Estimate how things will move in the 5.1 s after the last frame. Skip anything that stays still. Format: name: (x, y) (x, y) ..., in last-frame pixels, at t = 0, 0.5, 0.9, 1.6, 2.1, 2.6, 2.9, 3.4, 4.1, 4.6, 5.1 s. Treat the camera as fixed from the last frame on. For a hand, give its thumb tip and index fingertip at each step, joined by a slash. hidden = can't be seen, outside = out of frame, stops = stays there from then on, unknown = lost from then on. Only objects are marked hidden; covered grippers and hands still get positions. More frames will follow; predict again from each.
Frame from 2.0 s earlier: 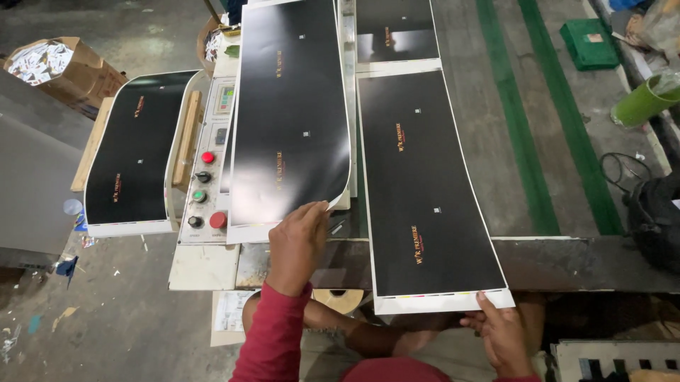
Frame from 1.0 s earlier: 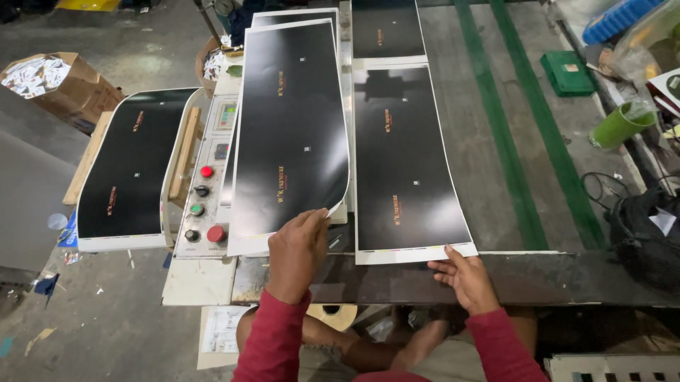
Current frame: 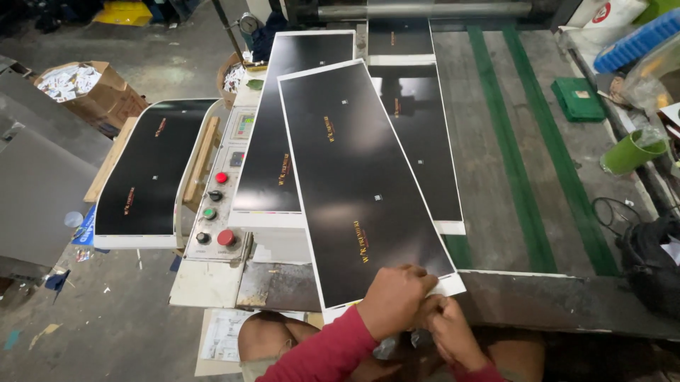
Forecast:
black printed sheet with white border: (356, 178) (413, 184) (432, 198) (446, 210) (447, 207) (454, 207) (456, 211) (455, 201) (432, 169) (439, 141) (439, 141)
black printed sheet with white border: (268, 143) (268, 143) (268, 143) (322, 113) (341, 122) (352, 133) (360, 133) (360, 134) (343, 135) (335, 133) (357, 168)
left hand: (437, 301)/(428, 288) (355, 226)/(352, 216) (337, 239)/(318, 196) (300, 172)/(297, 177) (330, 209)/(330, 200) (345, 226)/(345, 220) (342, 223)/(342, 217) (344, 224)/(343, 217) (343, 225)/(343, 219) (344, 230)/(344, 224) (420, 288)/(410, 283)
right hand: (427, 312)/(427, 309) (473, 314)/(468, 305) (498, 334)/(495, 322) (498, 349)/(494, 340) (494, 350)/(491, 342) (492, 352)/(488, 343) (492, 357)/(486, 350) (471, 347)/(467, 338) (440, 297)/(436, 294) (442, 285)/(439, 273) (396, 310)/(398, 288)

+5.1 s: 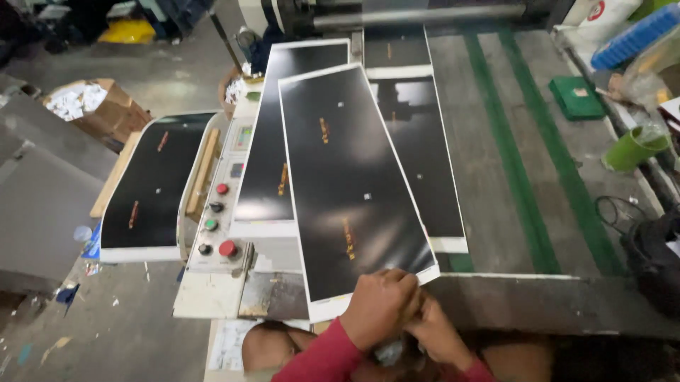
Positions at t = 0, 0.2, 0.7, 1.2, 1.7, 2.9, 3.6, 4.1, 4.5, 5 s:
black printed sheet with white border: (348, 178) (352, 181) (393, 181) (431, 204) (444, 229) (433, 226) (422, 218) (415, 211) (414, 194) (391, 81)
black printed sheet with white border: (263, 154) (263, 154) (263, 154) (263, 154) (294, 127) (324, 132) (319, 146) (316, 144) (303, 140) (413, 78)
left hand: (417, 295)/(407, 290) (425, 301)/(413, 293) (350, 241)/(346, 232) (341, 243)/(313, 203) (326, 221)/(321, 203) (336, 241)/(334, 231) (332, 239)/(330, 231) (337, 240)/(335, 232) (339, 241)/(337, 232) (390, 246)/(389, 237)
right hand: (397, 317)/(399, 295) (411, 309)/(410, 295) (459, 297)/(454, 294) (501, 333)/(495, 329) (506, 350)/(504, 343) (486, 345)/(481, 341) (467, 334)/(463, 331) (452, 322)/(447, 320) (443, 293)/(439, 292) (437, 299)/(429, 291)

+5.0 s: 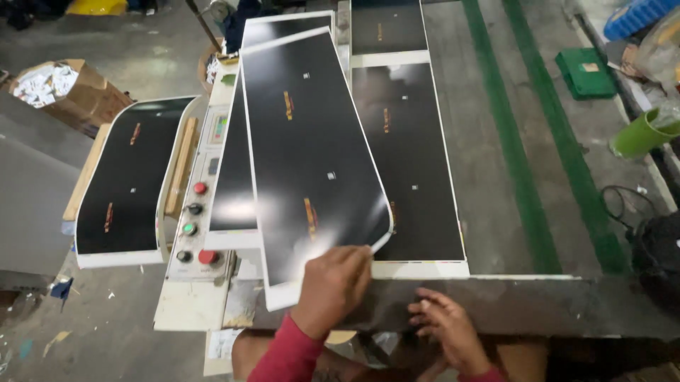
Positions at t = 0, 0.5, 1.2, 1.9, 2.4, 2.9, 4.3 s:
black printed sheet with white border: (310, 157) (360, 158) (373, 199) (396, 241) (405, 246) (392, 265) (344, 375)
left hand: (368, 262)/(367, 251) (439, 271)/(425, 260) (178, 278)/(164, 275) (184, 257)/(173, 259) (185, 252)/(172, 253) (185, 252)/(169, 253) (182, 254)/(162, 254)
right hand: (426, 301)/(418, 291) (407, 297)/(407, 278) (448, 301)/(446, 295) (478, 342)/(481, 331) (479, 345)/(483, 337) (479, 351)/(484, 341) (467, 352)/(462, 346)

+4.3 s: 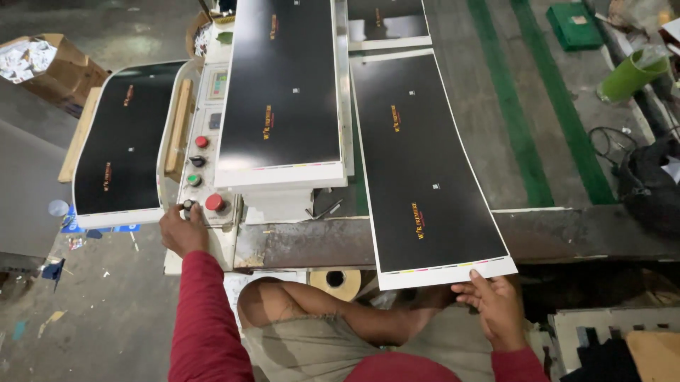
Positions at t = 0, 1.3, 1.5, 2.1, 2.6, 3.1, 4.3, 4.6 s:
black printed sheet with white border: (419, 167) (367, 42) stops
black printed sheet with white border: (283, 76) (275, 72) (263, 56) (312, 107) (395, 106) (424, 164) (422, 161) (421, 154)
black printed sheet with white border: hidden (298, 143) (298, 143) (298, 143) (298, 143) (298, 143) (285, 90) (292, 90)
left hand: (195, 206)/(176, 206) (277, 156)/(277, 154) (258, 128)/(257, 130) (374, 210)/(371, 197) (321, 176)/(315, 154) (296, 186)/(289, 162) (301, 185)/(298, 182) (299, 186)/(298, 184)
right hand: (474, 271)/(469, 269) (441, 209)/(431, 206) (420, 231)/(413, 224) (390, 205)/(387, 194) (465, 221)/(461, 217) (496, 269)/(494, 259) (477, 271)/(473, 267) (467, 267)/(461, 264)

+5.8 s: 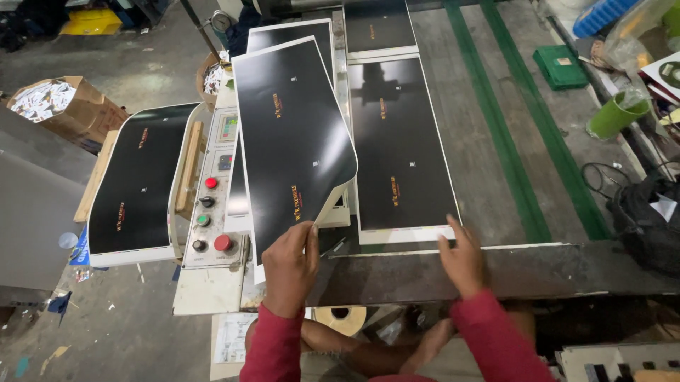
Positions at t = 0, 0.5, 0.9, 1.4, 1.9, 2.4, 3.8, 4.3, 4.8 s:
black printed sheet with white border: (399, 146) (391, 123) (371, 54) stops
black printed sheet with white border: (293, 146) (289, 151) (315, 150) (366, 165) (415, 186) (434, 203) (405, 182) (397, 159) (388, 77)
black printed sheet with white border: (282, 35) (282, 35) (282, 35) (282, 35) (282, 35) (290, 112) (294, 144) (282, 147) (324, 164)
left hand: (313, 228)/(311, 226) (319, 233)/(317, 231) (382, 244)/(379, 235) (331, 220)/(326, 210) (327, 227)/(301, 193) (306, 191)/(304, 184) (316, 231)/(314, 224) (315, 230)/(313, 224) (396, 268)/(390, 263)
right hand: (439, 237)/(448, 217) (413, 201)/(426, 176) (398, 242)/(390, 228) (450, 263)/(444, 258) (497, 298)/(490, 294) (503, 312)/(496, 307) (456, 284)/(450, 281) (450, 249)/(444, 249) (413, 277)/(402, 265)

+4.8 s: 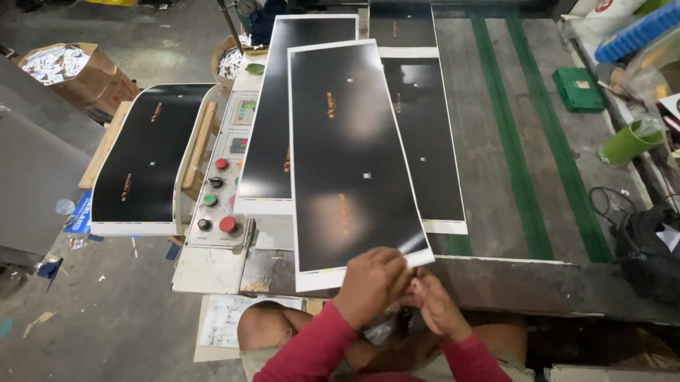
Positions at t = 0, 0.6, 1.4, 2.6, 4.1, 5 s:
black printed sheet with white border: (348, 157) (401, 170) (449, 212) (445, 209) (418, 164) (431, 129)
black printed sheet with white border: (268, 133) (268, 133) (356, 111) (429, 132) (408, 140) (372, 174)
left hand: (405, 268)/(399, 262) (327, 210)/(326, 200) (302, 181)/(303, 179) (328, 228)/(329, 220) (326, 229)/(325, 222) (392, 275)/(385, 253)
right hand: (417, 280)/(406, 267) (485, 278)/(480, 276) (519, 324)/(512, 319) (508, 326)/(503, 321) (456, 256)/(448, 258) (428, 275)/(417, 270)

